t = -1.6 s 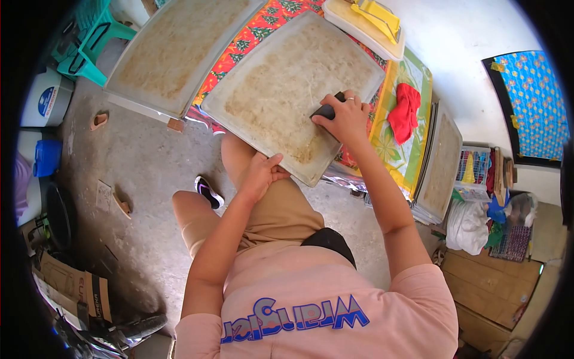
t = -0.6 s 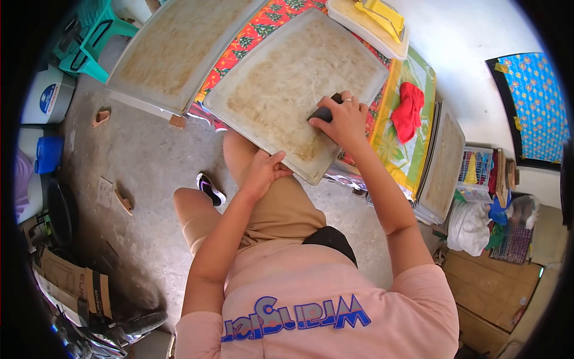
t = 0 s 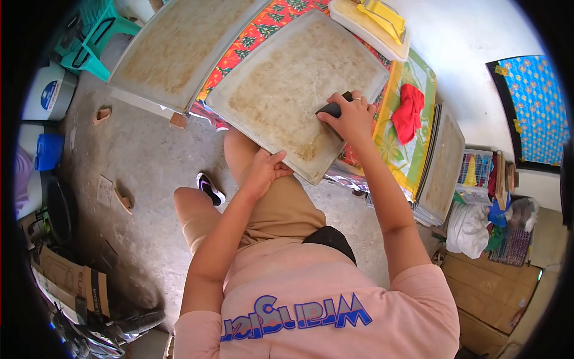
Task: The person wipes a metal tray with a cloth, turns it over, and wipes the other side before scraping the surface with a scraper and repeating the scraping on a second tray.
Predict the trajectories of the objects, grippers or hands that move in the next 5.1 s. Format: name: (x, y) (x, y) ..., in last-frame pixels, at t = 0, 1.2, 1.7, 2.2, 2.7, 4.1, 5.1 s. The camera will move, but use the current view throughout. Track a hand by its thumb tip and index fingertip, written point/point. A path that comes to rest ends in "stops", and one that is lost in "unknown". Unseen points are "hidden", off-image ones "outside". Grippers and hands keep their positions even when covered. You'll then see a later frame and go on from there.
black rectangular scraper: (333, 109) (345, 123) (343, 124) (345, 125) (336, 131) (334, 133) (322, 138)
right hand: (322, 115)/(332, 102) (336, 129)/(345, 117) (334, 131)/(344, 118) (336, 132)/(346, 119) (326, 138)/(335, 124) (323, 141)/(333, 126) (313, 149)/(319, 133)

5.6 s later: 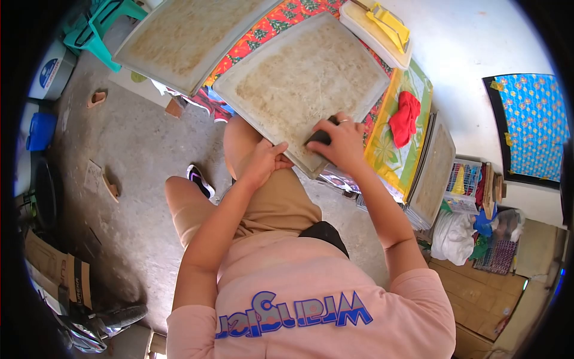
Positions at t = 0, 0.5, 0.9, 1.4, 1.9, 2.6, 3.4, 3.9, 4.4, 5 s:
black rectangular scraper: (321, 136) (354, 121) (350, 121) (349, 122) (344, 123) (352, 121) (350, 121) (351, 122) (347, 123) (334, 133)
right hand: (312, 147)/(318, 130) (341, 126)/(353, 115) (340, 126)/(352, 113) (340, 127)/(352, 116) (336, 128)/(347, 116) (341, 128)/(352, 116) (342, 124)/(354, 115) (343, 124)/(356, 114) (338, 128)/(350, 116) (327, 138)/(338, 124)

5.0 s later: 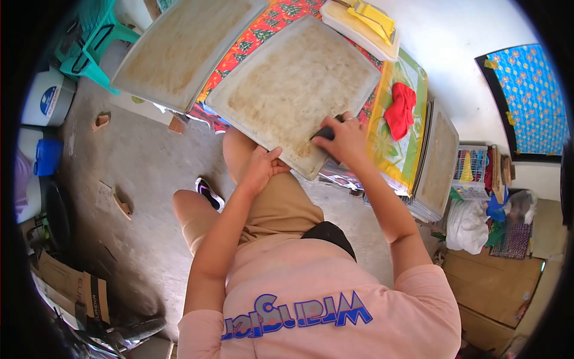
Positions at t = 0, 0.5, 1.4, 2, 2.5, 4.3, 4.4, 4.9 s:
black rectangular scraper: (326, 133) (332, 130) (309, 122) (297, 121) (291, 122) (297, 118) (295, 117) (297, 121)
left hand: (280, 147)/(284, 142) (276, 147)/(278, 143) (303, 136)/(303, 118) (296, 127)/(291, 130) (289, 127)/(285, 130) (292, 121)/(290, 124) stops
right hand: (321, 139)/(329, 124) (325, 133)/(333, 121) (324, 132)/(334, 106) (348, 100)/(361, 91) unknown

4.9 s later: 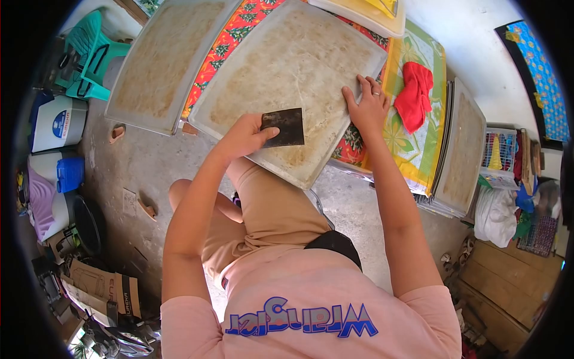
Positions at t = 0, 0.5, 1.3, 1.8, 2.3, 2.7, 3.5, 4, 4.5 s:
black rectangular scraper: (283, 127) (281, 121) (284, 123) (282, 129) (282, 128) (281, 121) (293, 118) (296, 115) (300, 120)
left hand: (275, 130)/(276, 132) (276, 129)/(276, 131) (279, 129)/(278, 133) (277, 134)/(272, 139) (278, 129)/(276, 132) (277, 127)/(277, 130) (287, 123)/(287, 125) stops

